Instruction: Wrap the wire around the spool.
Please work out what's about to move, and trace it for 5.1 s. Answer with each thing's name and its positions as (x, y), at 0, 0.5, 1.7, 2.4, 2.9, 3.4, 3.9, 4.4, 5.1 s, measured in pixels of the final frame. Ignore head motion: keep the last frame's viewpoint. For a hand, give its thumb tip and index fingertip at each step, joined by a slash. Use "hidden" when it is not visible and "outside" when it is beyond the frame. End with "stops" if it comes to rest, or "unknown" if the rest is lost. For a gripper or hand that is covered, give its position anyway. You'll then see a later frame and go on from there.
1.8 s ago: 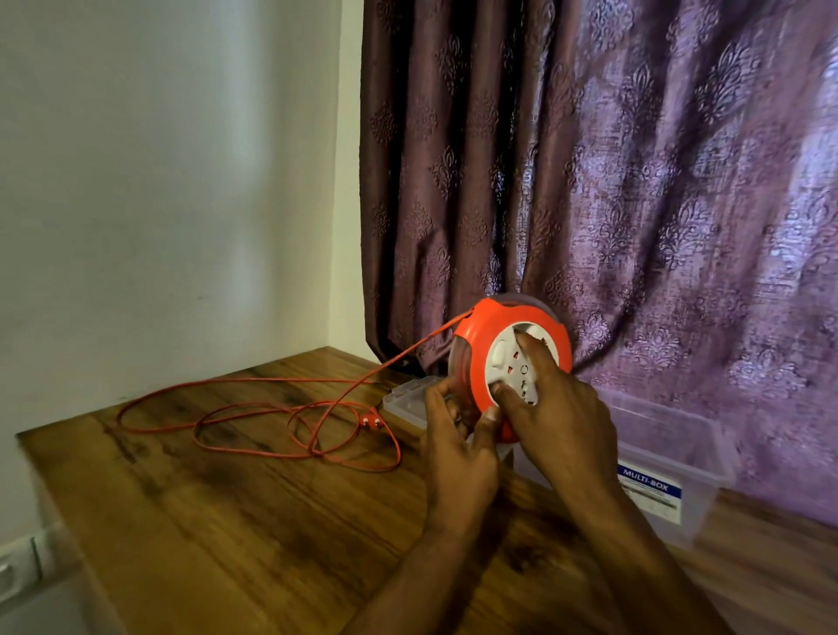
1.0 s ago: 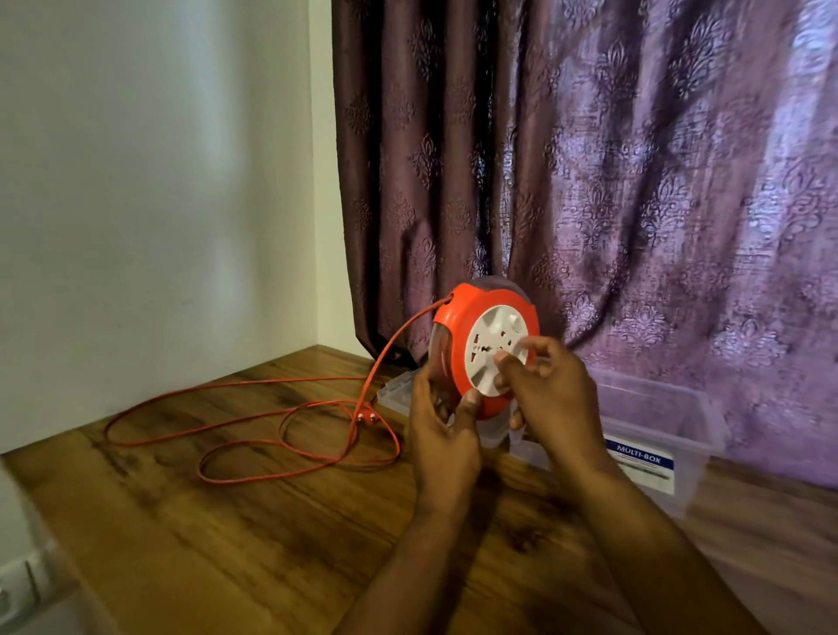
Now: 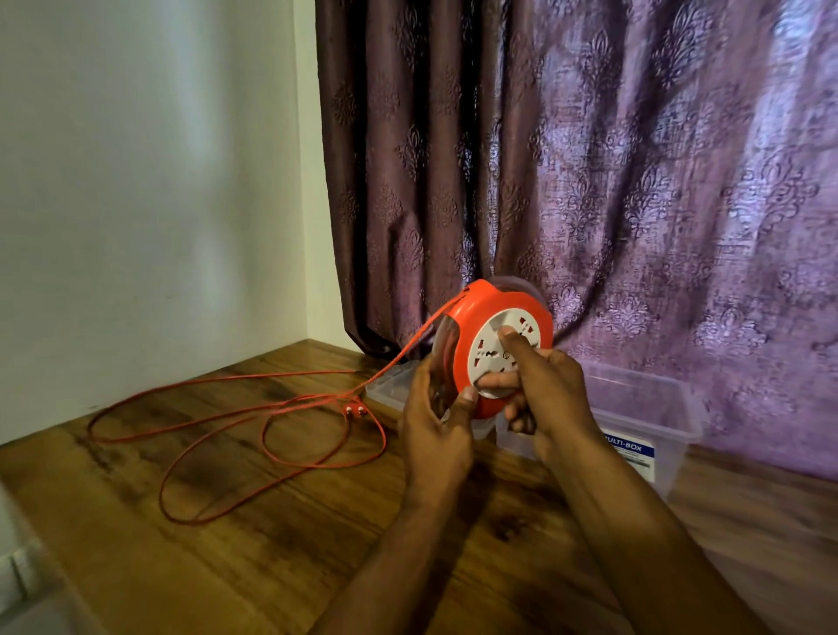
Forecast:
orange and white extension cord reel: (494, 346) (472, 340) (474, 343) (489, 348) (480, 347) (480, 347) (492, 354) stops
left hand: (470, 387)/(446, 346) (456, 380)/(429, 346) (454, 382)/(426, 351) (465, 385)/(439, 351) (459, 384)/(432, 353) (463, 380)/(438, 350) (470, 390)/(448, 354) (467, 391)/(448, 356) (465, 388)/(439, 353)
right hand: (505, 327)/(503, 360) (472, 366)/(479, 309) (471, 370)/(463, 314) (470, 349)/(500, 316) (493, 342)/(496, 353) (472, 372)/(473, 311) (475, 351)/(509, 326) (490, 345)/(514, 350) (467, 366)/(496, 316)

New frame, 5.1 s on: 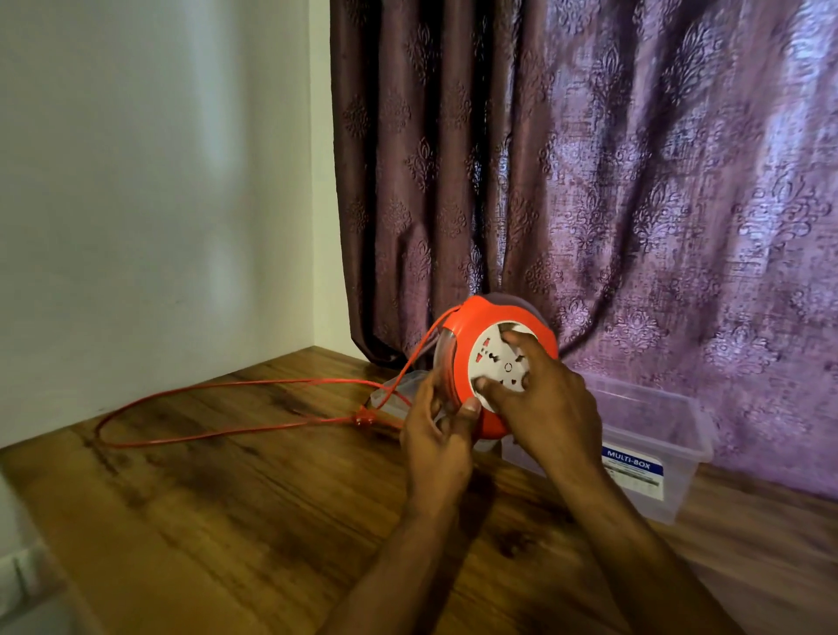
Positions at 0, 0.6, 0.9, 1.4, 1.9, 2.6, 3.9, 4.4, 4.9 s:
orange and white extension cord reel: (496, 364) (506, 368) (480, 355) (490, 361) (503, 368) (481, 359) (500, 370) (482, 360) (500, 366)
left hand: (471, 400)/(446, 365) (480, 406)/(464, 367) (460, 394)/(438, 357) (469, 396)/(450, 360) (479, 406)/(456, 366) (468, 391)/(442, 359) (479, 405)/(456, 366) (468, 392)/(441, 359) (477, 404)/(453, 363)
right hand: (474, 379)/(503, 329) (513, 342)/(517, 384) (483, 376)/(501, 329) (473, 372)/(499, 327) (502, 345)/(524, 361) (473, 387)/(478, 327) (513, 346)/(515, 384) (470, 387)/(479, 322) (492, 346)/(523, 354)

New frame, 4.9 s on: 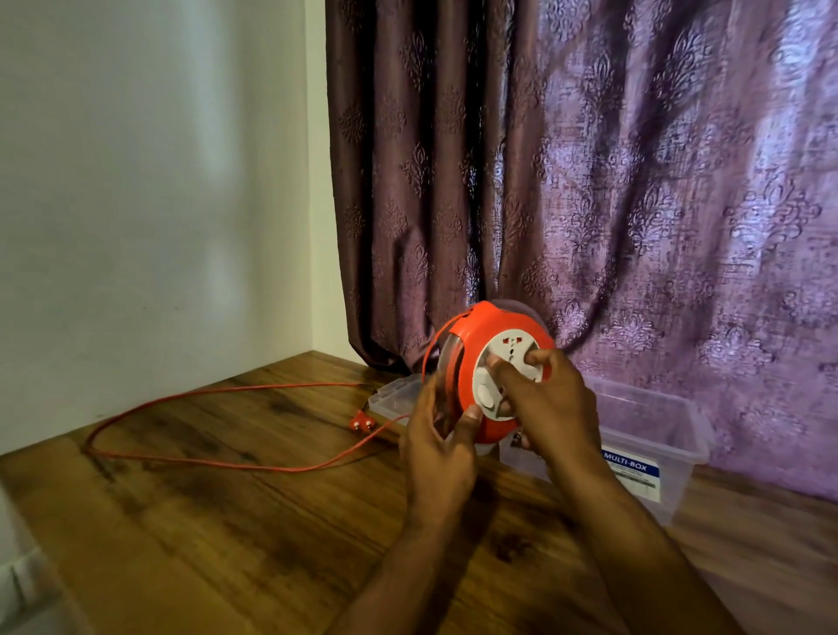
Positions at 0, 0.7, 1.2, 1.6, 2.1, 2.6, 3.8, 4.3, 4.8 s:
orange and white extension cord reel: (496, 369) (481, 365) (486, 367) (495, 371) (486, 370) (486, 368) (478, 366) (495, 374) (498, 375)
right hand: (487, 350)/(519, 358) (478, 369)/(503, 337) (479, 390)/(481, 334) (485, 356)/(513, 353) (493, 370)/(520, 358) (476, 393)/(481, 335) (474, 389)/(477, 331) (480, 365)/(516, 355) (509, 350)/(508, 391)

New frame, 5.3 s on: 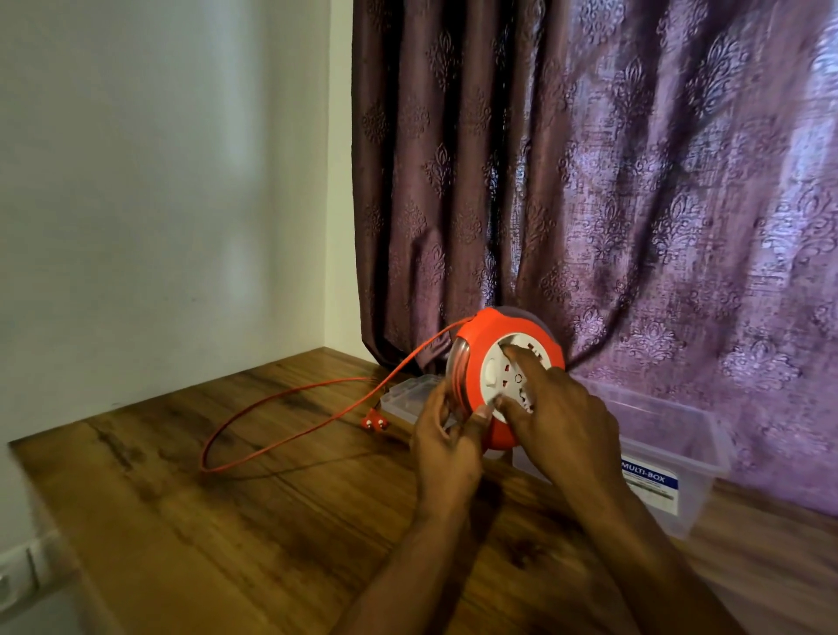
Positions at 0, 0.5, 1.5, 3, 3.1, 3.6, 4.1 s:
orange and white extension cord reel: (505, 376) (517, 376) (507, 372) (507, 371) (509, 372) (525, 379) (494, 366)
right hand: (493, 393)/(507, 335) (524, 356)/(539, 371) (489, 384)/(514, 334) (490, 381)/(516, 330) (490, 381)/(521, 334) (529, 352)/(533, 389) (491, 389)/(494, 329)

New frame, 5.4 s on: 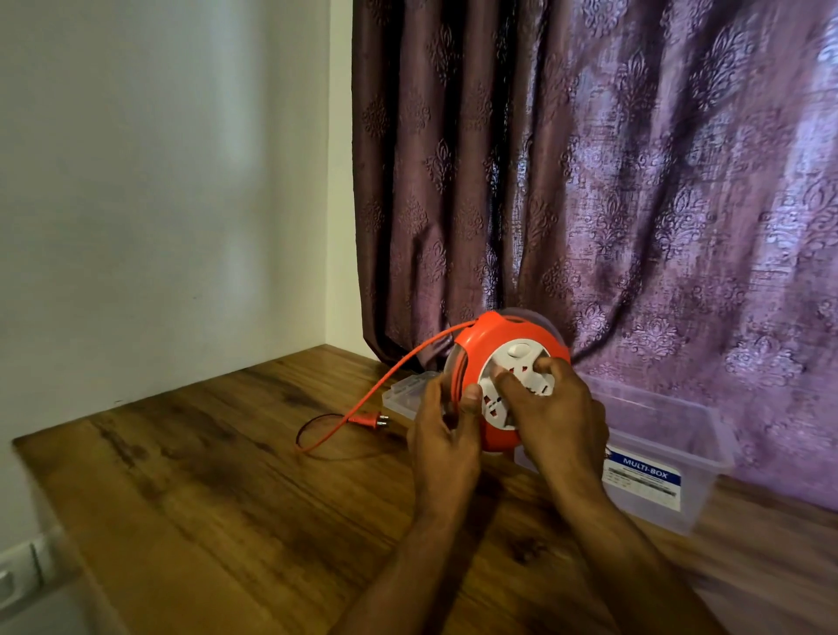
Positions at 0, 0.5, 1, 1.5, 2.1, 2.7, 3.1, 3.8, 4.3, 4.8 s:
orange and white extension cord reel: (507, 378) (471, 392) (457, 383) (473, 384) (474, 391) (461, 386) (473, 391) stops
left hand: (476, 385)/(470, 371) (419, 374)/(423, 396) (397, 369)/(406, 393) (414, 365)/(424, 387) (428, 371)/(427, 395) (405, 369)/(417, 388) (410, 362)/(422, 388) (416, 369)/(423, 396) (403, 368)/(417, 388) (407, 368)/(420, 392)
right hand: (495, 364)/(529, 360) (467, 384)/(491, 376) (475, 386)/(474, 397) (443, 390)/(478, 336) (476, 385)/(474, 407) (448, 395)/(458, 330) (443, 401)/(469, 339) (471, 388)/(502, 382) (459, 412)/(444, 351) (448, 407)/(464, 349)

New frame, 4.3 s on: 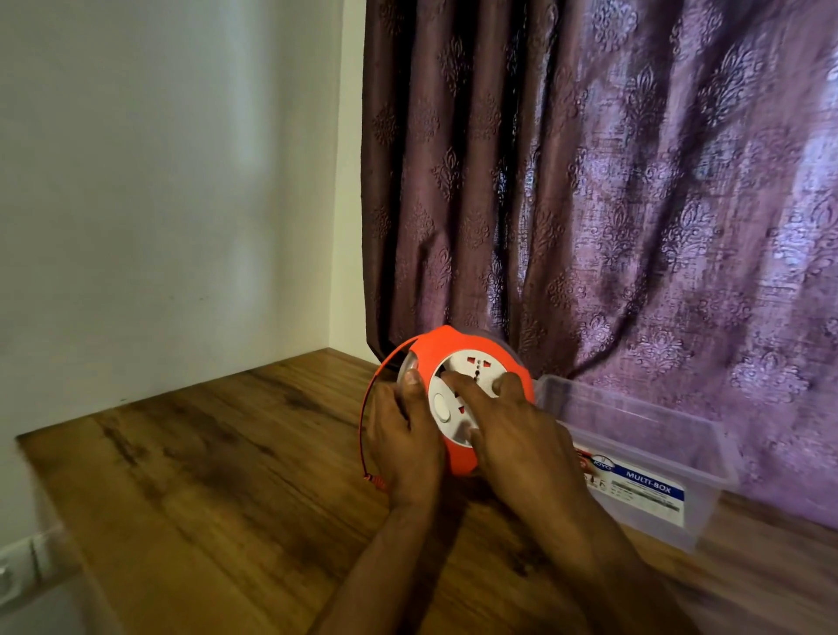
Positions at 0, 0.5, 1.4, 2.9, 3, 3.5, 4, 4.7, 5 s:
orange and white extension cord reel: (466, 398) (470, 401) (472, 400) (473, 402) (478, 398) (502, 399) (483, 405) (487, 403) (501, 389)
left hand: (407, 375)/(420, 395) (411, 376)/(423, 399) (424, 372)/(426, 402) (434, 380)/(430, 401) (439, 381)/(433, 399) (452, 366)/(398, 337) (411, 362)/(401, 351) (444, 360)/(391, 325) (465, 376)/(434, 354)
right hand: (462, 421)/(448, 359) (451, 416)/(468, 358) (475, 388)/(509, 383) (465, 385)/(493, 378) (465, 383)/(496, 368) (481, 391)/(520, 369) (458, 402)/(498, 367) (461, 400)/(504, 364) (477, 389)/(520, 352)

